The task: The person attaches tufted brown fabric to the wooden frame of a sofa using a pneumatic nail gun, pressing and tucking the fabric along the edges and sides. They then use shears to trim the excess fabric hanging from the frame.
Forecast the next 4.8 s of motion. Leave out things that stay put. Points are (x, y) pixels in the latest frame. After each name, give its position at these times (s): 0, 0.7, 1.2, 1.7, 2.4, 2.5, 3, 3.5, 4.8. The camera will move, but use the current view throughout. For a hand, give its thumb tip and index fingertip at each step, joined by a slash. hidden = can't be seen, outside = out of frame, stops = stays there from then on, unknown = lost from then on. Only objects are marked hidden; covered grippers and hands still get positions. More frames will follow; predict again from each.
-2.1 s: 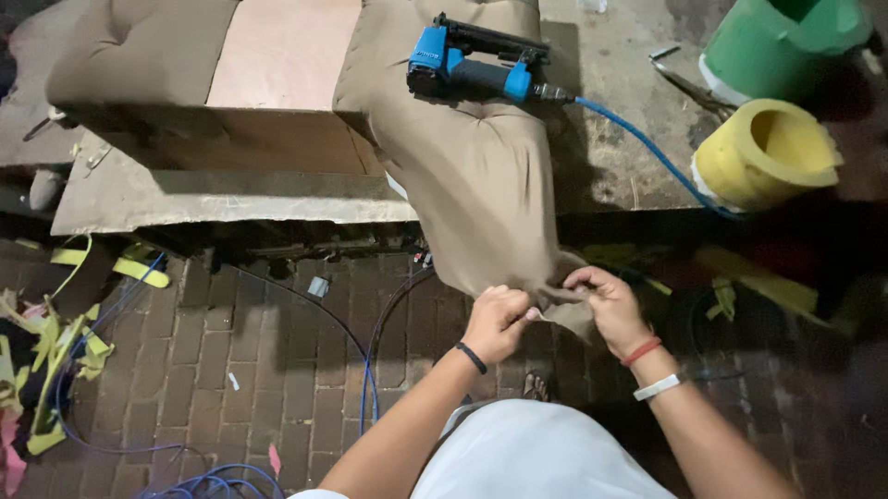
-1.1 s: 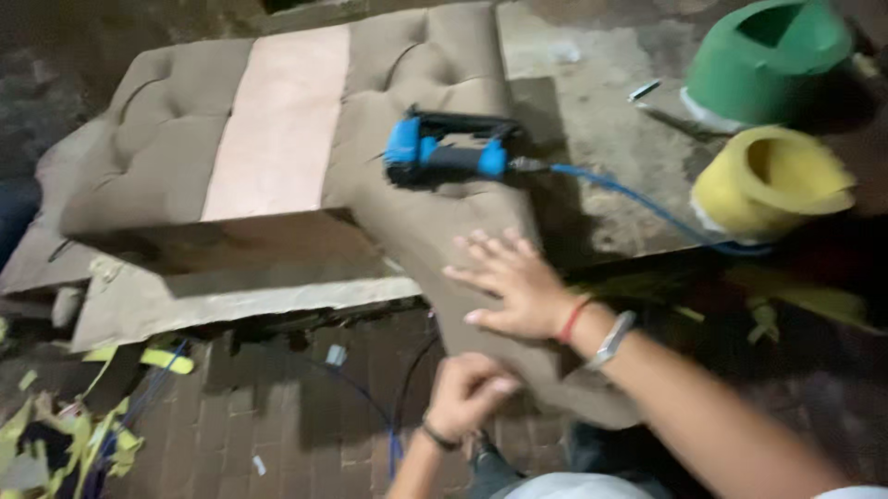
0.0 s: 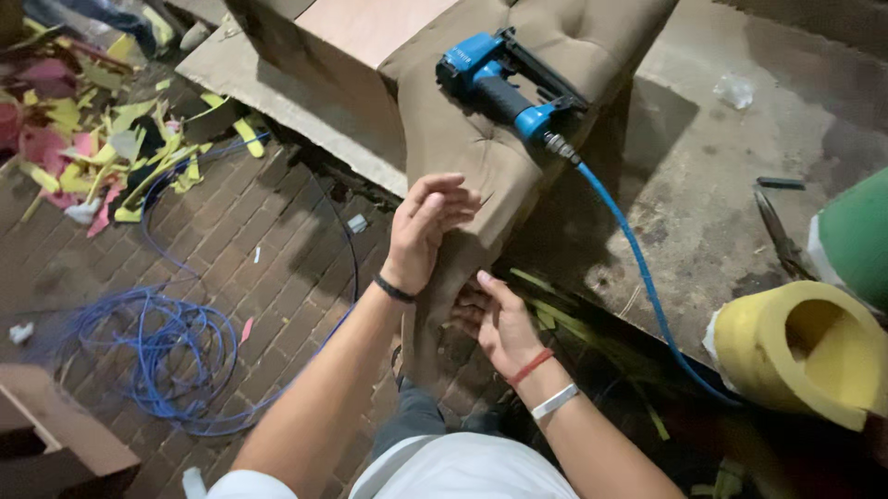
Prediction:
blue pneumatic nail gun: (508, 86) (508, 86) (508, 86) (508, 86) (508, 86) (502, 85) (610, 203) (527, 298) (575, 256)
tufted brown fabric: (465, 180) (467, 189) (464, 189) (459, 189) (455, 167) (452, 163) (459, 181) stops
left hand: (439, 193)/(461, 178) (457, 217)/(452, 173) (503, 217)/(501, 163) (497, 248)/(513, 189) (497, 249)/(525, 210) (492, 251)/(511, 222) (488, 249)/(506, 223) (483, 250)/(499, 225) (509, 220)/(524, 170)
right hand: (484, 277)/(470, 280) (485, 270)/(474, 301) (513, 259)/(498, 252) (512, 225)/(501, 211) (511, 149)/(518, 130) (484, 128)/(501, 80) (566, 230)/(567, 234) (506, 292)/(505, 305) (551, 254)/(535, 260)

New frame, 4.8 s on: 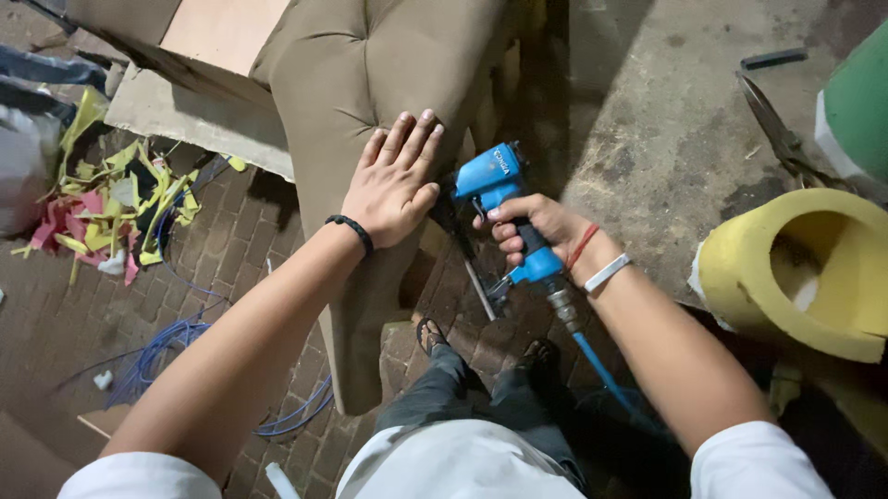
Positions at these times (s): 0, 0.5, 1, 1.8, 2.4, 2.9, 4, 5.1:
blue pneumatic nail gun: (502, 219) (512, 259) (267, 107) (189, 91) (189, 91) (189, 91) (326, 154) outside
tufted brown fabric: (375, 159) (358, 161) (394, 174) (388, 160) (339, 161) (332, 152) (397, 162) (428, 139)
left hand: (434, 190)/(435, 126) (393, 231)/(369, 172) (332, 216)/(339, 210) (382, 235)/(403, 249) (323, 234)/(337, 253) (356, 239)/(371, 255) (362, 227)/(370, 235) (370, 194)/(361, 194)
right hand: (492, 215)/(479, 225) (512, 255)/(515, 256) (392, 136)/(316, 69) (314, 244)/(319, 229) (294, 263)/(307, 257) (293, 246)/(280, 238) (339, 114)/(328, 100) outside

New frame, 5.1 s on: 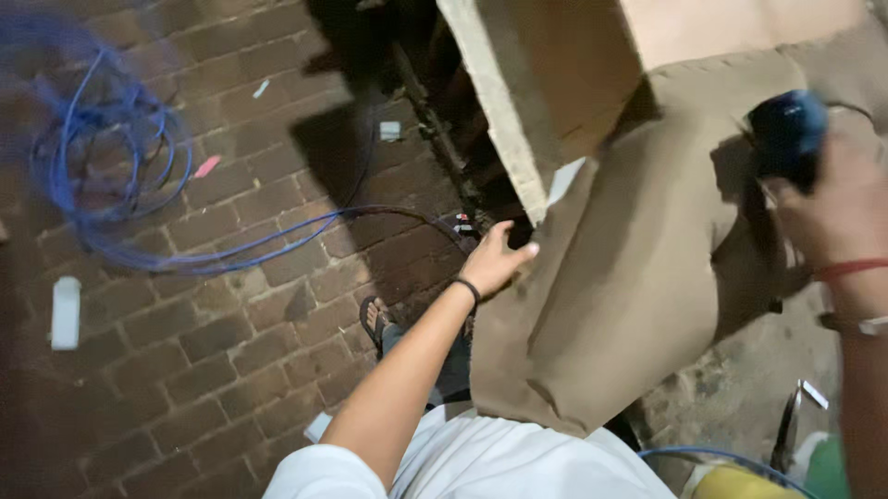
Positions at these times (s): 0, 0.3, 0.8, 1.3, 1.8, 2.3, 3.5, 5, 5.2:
blue pneumatic nail gun: (798, 159) (814, 208) (814, 208) (814, 208) (814, 208) (811, 197) (574, 178) (765, 239) (765, 239)
tufted brown fabric: (631, 270) (627, 285) (627, 294) (636, 281) (647, 271) (651, 280) (643, 290) (625, 319) (626, 305)
left hand: (538, 250)/(506, 220) (566, 252)/(545, 230) (556, 237)/(555, 235) (553, 240)/(547, 232) (559, 237)/(549, 217) (565, 252)/(598, 221) (565, 242)/(582, 231) (563, 329)/(564, 316) (558, 313)/(557, 318)
right hand: (761, 174)/(816, 119) (657, 264)/(686, 210) (585, 285)/(590, 243) (577, 301)/(568, 281) (592, 328)/(585, 295) (776, 224)/(833, 187) (606, 188)/(616, 184) (568, 280)/(565, 265) (577, 268)/(569, 249)

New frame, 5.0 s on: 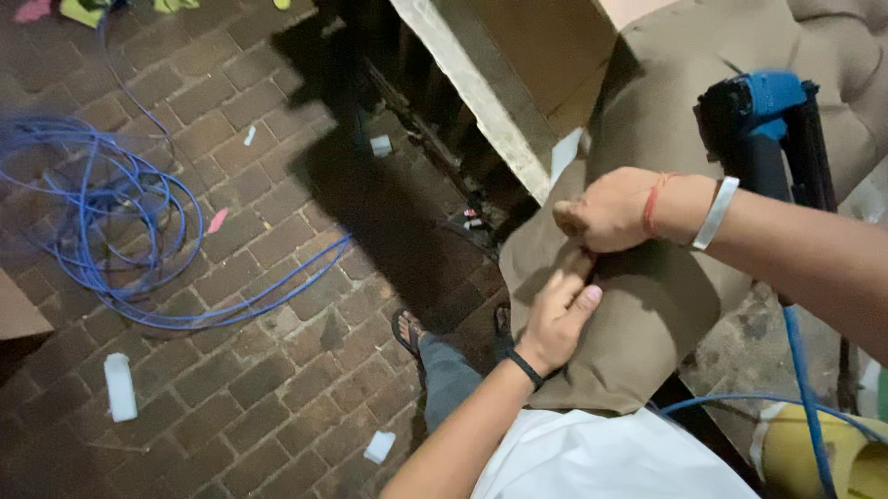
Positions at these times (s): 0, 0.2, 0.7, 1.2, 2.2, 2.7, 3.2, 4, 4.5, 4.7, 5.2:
blue pneumatic nail gun: (767, 152) (767, 152) (763, 155) (625, 337) (520, 321) (496, 368) (497, 360) (476, 403) (477, 410) (481, 395) (495, 331)
tufted brown fabric: (645, 270) (643, 257) (643, 253) (646, 295) (633, 340) (627, 337) (631, 329) (622, 317) (622, 311) (628, 311) (628, 331)
left hand: (586, 294)/(584, 281) (578, 280)/(579, 286) (563, 278)/(578, 236) (536, 330)/(580, 298) (483, 328)/(489, 325) (522, 314)/(566, 330) (494, 312)/(551, 321) (501, 347)/(541, 376) (468, 332)/(519, 338) (488, 308)/(547, 297) (518, 310)/(564, 295)
right hand: (580, 245)/(573, 231) (585, 230)/(573, 214) (711, 171)/(800, 121) (573, 366)/(665, 327) (484, 318)/(533, 319) (454, 369)/(520, 373) (465, 363)/(516, 368) (436, 407)/(499, 408) (441, 408)/(499, 420) (440, 392)/(500, 404) (458, 338)/(518, 333)

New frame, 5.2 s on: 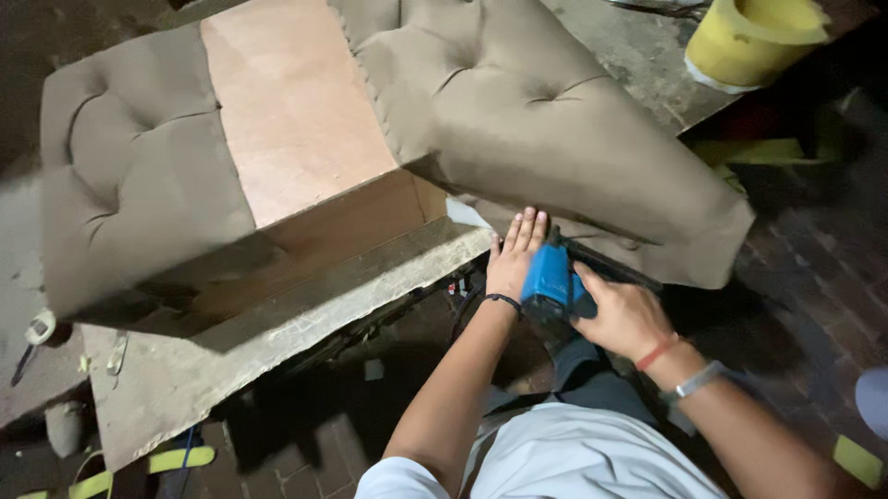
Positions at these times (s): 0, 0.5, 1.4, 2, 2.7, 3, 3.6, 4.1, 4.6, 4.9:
blue pneumatic nail gun: (572, 283) (547, 256) (574, 276) (597, 154) (518, 84) (526, 88) (514, 72) stops
tufted brown fabric: (576, 166) (578, 166) (578, 168) (561, 162) (544, 178) (537, 178) (549, 193) (537, 184) (549, 179) (562, 183)
left hand: (546, 258)/(537, 215) (523, 272)/(523, 231) (528, 231)/(522, 210) (526, 208)/(514, 212) (516, 206)/(507, 209) (513, 209)/(506, 210) (506, 218)/(495, 226) (492, 215)/(484, 217) (510, 208)/(502, 212) (525, 226)/(521, 222)
right hand: (574, 318)/(574, 262) (543, 289)/(542, 236) (577, 314)/(576, 257) (603, 205)/(601, 129) (511, 132)/(501, 77) (513, 132)/(505, 79) (546, 176)/(537, 92) (522, 144)/(510, 74) (532, 138)/(524, 81) (543, 129)/(533, 84)

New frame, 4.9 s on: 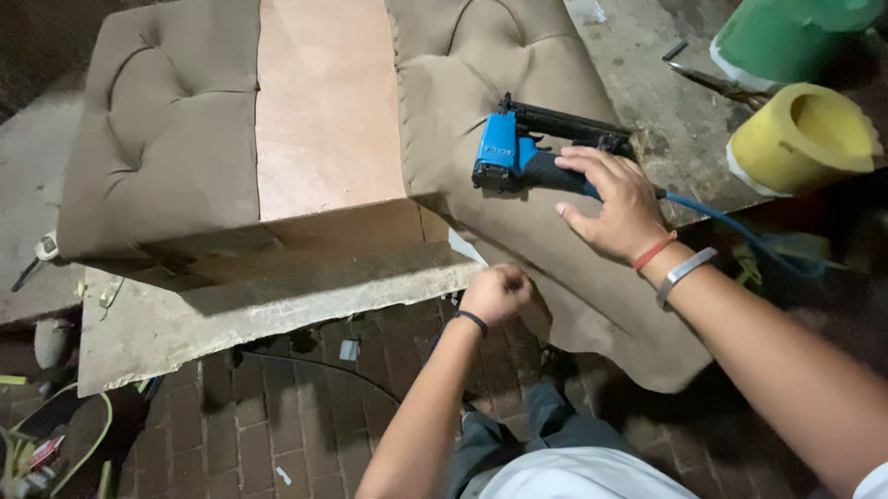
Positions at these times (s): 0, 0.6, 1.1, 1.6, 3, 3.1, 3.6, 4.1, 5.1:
tufted brown fabric: (569, 249) (565, 246) (561, 247) (558, 251) (592, 227) stops
metal shears: (719, 86) (719, 86) (719, 86) (719, 86) (719, 86) (719, 86) (719, 86) (719, 86) (663, 107)
left hand: (522, 279)/(520, 273) (503, 252)/(495, 259) (509, 264)/(508, 270) (504, 271)/(499, 274) (500, 258)/(506, 266) (528, 248)/(532, 256) (707, 159)/(704, 145) (731, 167)/(733, 161) (667, 107)/(641, 117)
right hand: (560, 208)/(561, 165) (566, 203)/(563, 166) (566, 202)/(559, 167) (570, 203)/(562, 170) (720, 261)/(714, 256) (720, 281)/(716, 281) (739, 357)/(725, 346) (862, 332)/(850, 307) outside

